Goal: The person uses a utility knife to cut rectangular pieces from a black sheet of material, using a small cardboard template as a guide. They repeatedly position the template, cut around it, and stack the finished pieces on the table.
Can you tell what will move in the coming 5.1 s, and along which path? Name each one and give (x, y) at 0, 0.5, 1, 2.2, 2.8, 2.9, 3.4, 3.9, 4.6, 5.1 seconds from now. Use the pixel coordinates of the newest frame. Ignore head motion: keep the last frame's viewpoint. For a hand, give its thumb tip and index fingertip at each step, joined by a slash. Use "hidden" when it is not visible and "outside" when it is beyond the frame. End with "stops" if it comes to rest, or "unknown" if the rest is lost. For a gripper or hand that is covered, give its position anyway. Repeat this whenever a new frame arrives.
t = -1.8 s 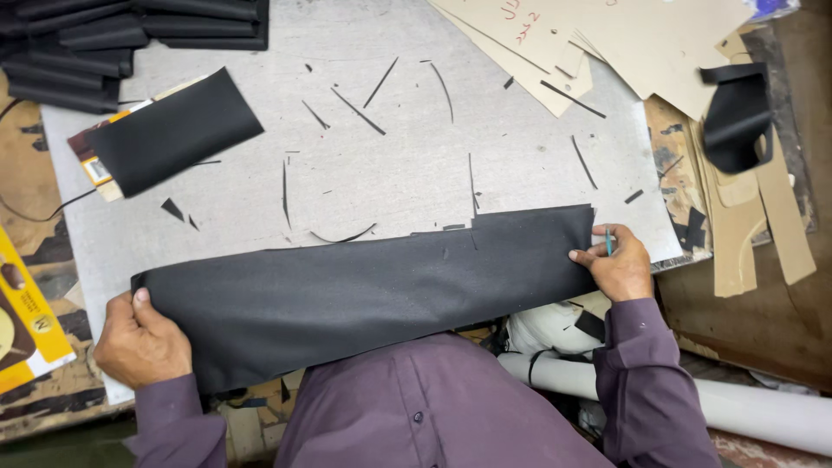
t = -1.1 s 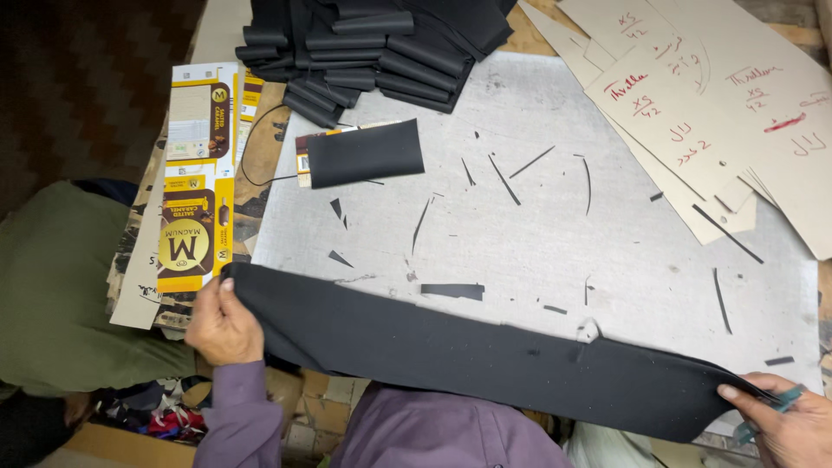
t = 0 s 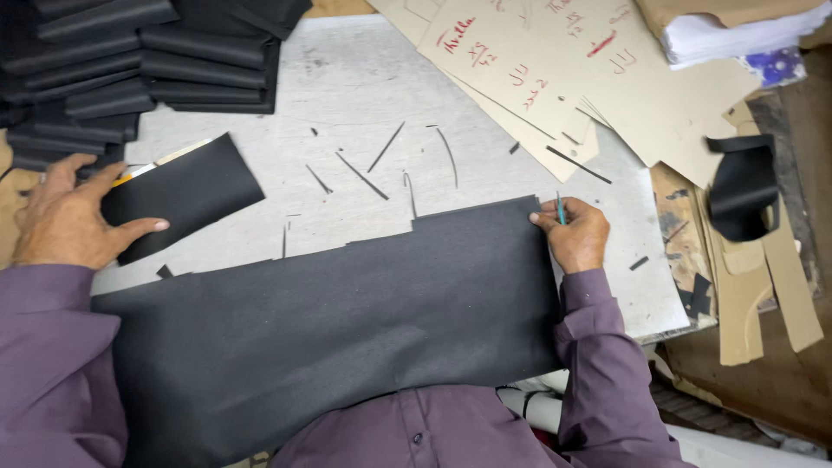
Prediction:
teal utility knife: (560, 209) (565, 213) (491, 296) (566, 272) (545, 282) (544, 280) (544, 275) (545, 275) (540, 294) (426, 247)
small cardboard template: (143, 169) (174, 232) (402, 335) (498, 247) (493, 254) (492, 255) (493, 250) (487, 245) (483, 240) (484, 232)
black rectangular piece: (185, 195) (159, 163) (378, 279) (356, 226) (350, 231) (351, 230) (350, 229) (341, 210) (333, 191) (333, 191)
left hand: (166, 225)/(116, 161) (138, 203)/(97, 180) (362, 295)/(360, 286) (439, 299)/(430, 236) (437, 303)/(398, 192) (438, 303)/(399, 192) (436, 299)/(426, 235) (413, 241)/(416, 217) (430, 229)/(491, 226) (431, 227)/(489, 224)
right hand: (535, 217)/(545, 209) (540, 217)/(549, 209) (457, 297)/(450, 273) (543, 273)/(559, 264) (528, 273)/(535, 255) (531, 270)/(537, 253) (529, 267)/(536, 252) (529, 266)/(535, 251) (529, 283)/(529, 256) (420, 251)/(426, 223)

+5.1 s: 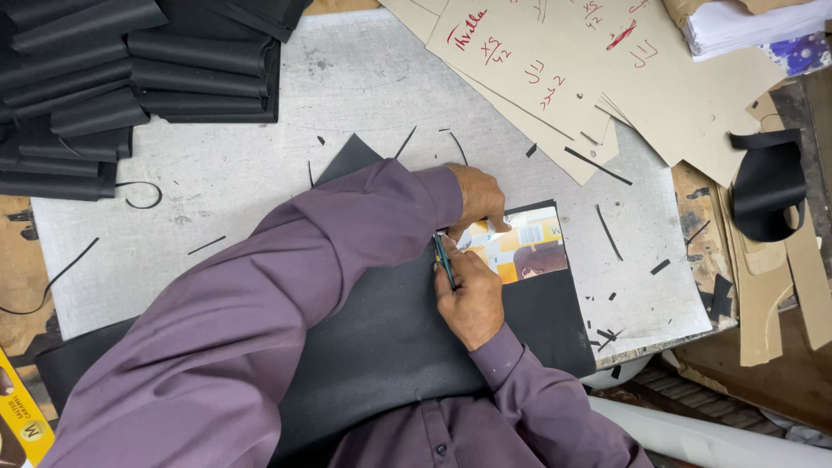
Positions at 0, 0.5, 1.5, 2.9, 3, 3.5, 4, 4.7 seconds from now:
teal utility knife: (445, 263) (440, 265) (483, 294) hidden hidden hidden (567, 222) (613, 233)
small cardboard template: (507, 247) (505, 246) (507, 252) (504, 246) (502, 247) (507, 246) (509, 249) (545, 265)
left hand: (446, 238)/(506, 232) (448, 232)/(505, 232) (469, 246)/(498, 243) (457, 292)/(469, 258) (457, 292)/(470, 258) (465, 286)/(491, 251) (475, 276)/(517, 234) (494, 283)/(514, 258)
right hand: (438, 267)/(443, 237) (439, 275)/(439, 244) (485, 303)/(459, 297) (470, 237)/(456, 224) (484, 233)/(464, 224) (613, 206)/(604, 197) (564, 227)/(565, 207) (611, 249)/(616, 229)

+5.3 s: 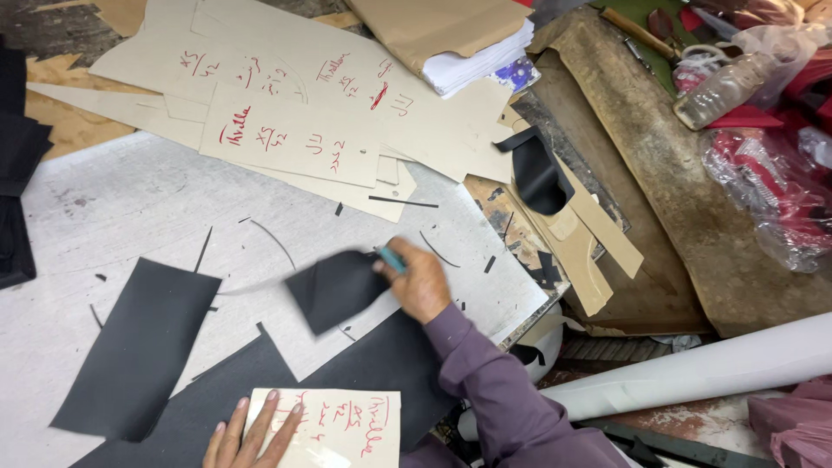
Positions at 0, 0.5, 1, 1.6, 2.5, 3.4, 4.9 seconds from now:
teal utility knife: (391, 260) (295, 284) (320, 210) (558, 175) (340, 279) (364, 377) (354, 352)
small cardboard template: (325, 432) (323, 433) (320, 428) (327, 426) (321, 426) (275, 428) (325, 259)
black rectangular piece: (338, 289) (233, 345) (141, 341) stops
curled black offcut: (538, 173) (538, 173) (538, 173) (533, 164) (293, 273) (403, 156) (403, 156)
left hand: (310, 443)/(303, 402) (300, 467)/(293, 405) outside/(287, 405) (305, 462)/(298, 404) (305, 465)/(293, 404) outside/(238, 442) (192, 460)/(169, 421)
right hand: (376, 265)/(386, 249) (261, 327)/(244, 300) (309, 223)/(313, 202) (540, 172)/(549, 165) (319, 325)/(321, 250) (334, 402)/(332, 364) (350, 376)/(348, 342)

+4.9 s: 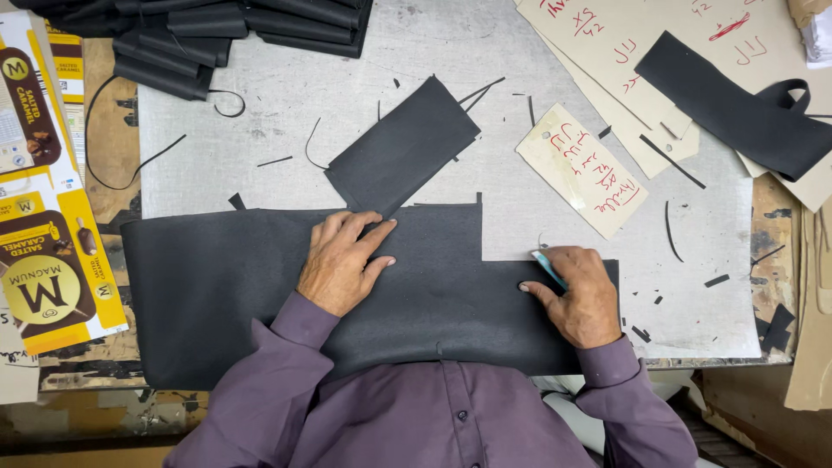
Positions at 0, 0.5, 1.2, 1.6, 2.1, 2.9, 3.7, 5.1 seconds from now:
large black sheet: (383, 296) (382, 308) (383, 306) (363, 303) (380, 299) (309, 314) stops
teal utility knife: (549, 269) (521, 368) (619, 175) (451, 95) (537, 29) (465, 272) (474, 284) (495, 267)
small cardboard template: (581, 170) (581, 170) (581, 162) (581, 168) (581, 168) (476, 208) (408, 247) (409, 243)
black rectangular piece: (403, 151) (403, 151) (403, 151) (420, 114) (442, 65) stops
black rectangular piece: (403, 146) (403, 146) (403, 146) (390, 155) (446, 56) stops
left hand: (392, 262)/(392, 223) (361, 304)/(393, 282) (388, 361)/(389, 262) (398, 338)/(384, 266) (397, 333)/(384, 266) (359, 295)/(320, 232) (363, 300)/(363, 224) (379, 293)/(385, 257)
right hand: (530, 285)/(549, 258) (511, 377)/(509, 363) (576, 203)/(619, 156) (419, 135)/(451, 98) (484, 63)/(514, 21) (471, 240)/(469, 217) (454, 278)/(483, 240) (465, 273)/(474, 240)

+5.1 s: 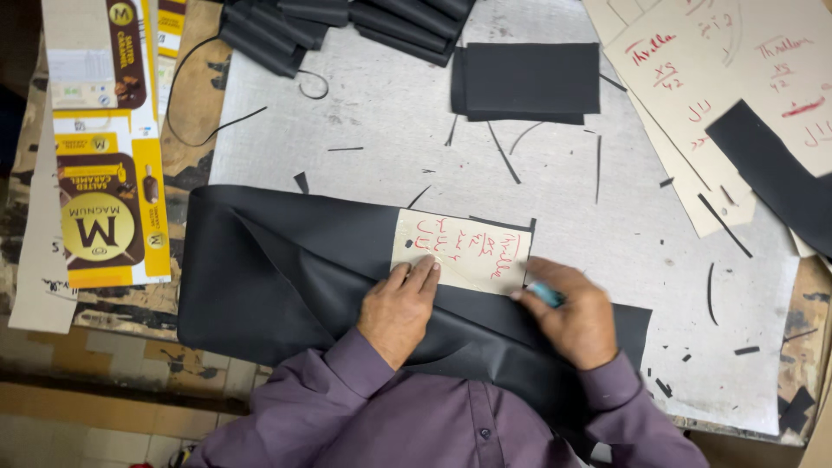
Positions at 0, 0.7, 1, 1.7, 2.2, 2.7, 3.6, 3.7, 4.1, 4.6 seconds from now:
teal utility knife: (543, 294) (391, 190) (390, 186) (455, 301) (471, 299) (578, 315) (547, 243) (545, 265) (534, 330) hidden
left hand: (422, 297)/(435, 263) (425, 316)/(424, 269) (423, 314)/(423, 269) (411, 270)/(420, 268) (408, 253)/(434, 247) (406, 245)/(440, 252) (485, 285)/(524, 237) (485, 286)/(524, 237) (487, 286)/(521, 237) (432, 280)/(433, 247)
right hand: (512, 294)/(526, 263) (407, 251)/(385, 260) (406, 253)/(386, 252) (466, 306)/(455, 295) (414, 287)/(395, 273) (523, 313)/(501, 289) (533, 251)/(541, 230) (529, 264)/(538, 243) (519, 328)/(526, 304) (541, 277)/(529, 256)

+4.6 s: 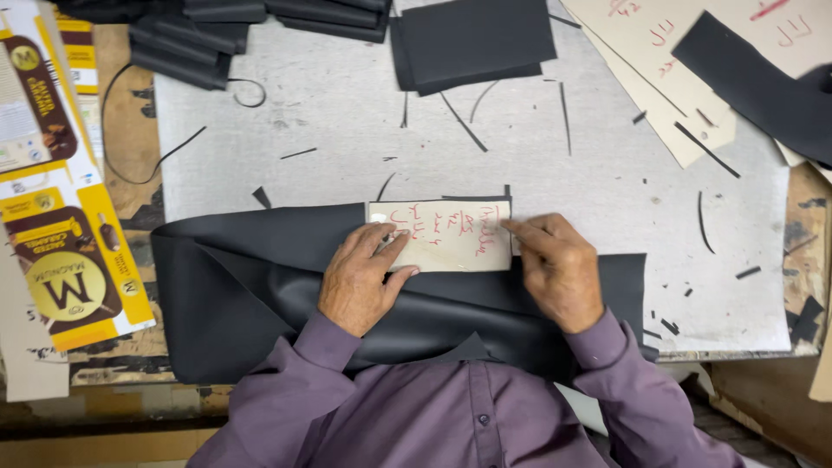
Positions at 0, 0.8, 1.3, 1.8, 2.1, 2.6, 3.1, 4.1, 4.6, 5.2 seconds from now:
small cardboard template: (439, 237) (440, 233) (468, 295) (451, 292) (443, 282) stops
black rectangular piece: (467, 48) (467, 48) (467, 48) (467, 48) (467, 48) hidden hidden hidden (395, 189) hidden
black rectangular piece: (478, 36) (478, 36) (478, 36) (478, 36) (478, 36) (437, 55) (461, 101) (504, 256) (398, 185) (413, 79)
black rectangular piece: hidden hidden (446, 235) (496, 172) (548, 113) (483, 66) (475, 98) (519, 261) (395, 181) (412, 72)
left hand: (414, 271)/(407, 238) (418, 271)/(404, 232) (431, 312)/(441, 305) (415, 322)/(426, 302) (408, 84)/(383, 68) (448, 81)/(378, 49) (435, 77)/(438, 64) (282, 132)/(284, 102) (389, 189)/(398, 170) (405, 63)/(405, 35)
right hand: (523, 245)/(506, 227) (551, 204)/(537, 200) (511, 195)/(501, 166) (530, 160)/(528, 143) (532, 75)/(519, 64) (456, 62)/(458, 29) (480, 98)/(467, 76) (544, 233)/(496, 232) (412, 146)/(398, 139) (466, 113)/(464, 116)

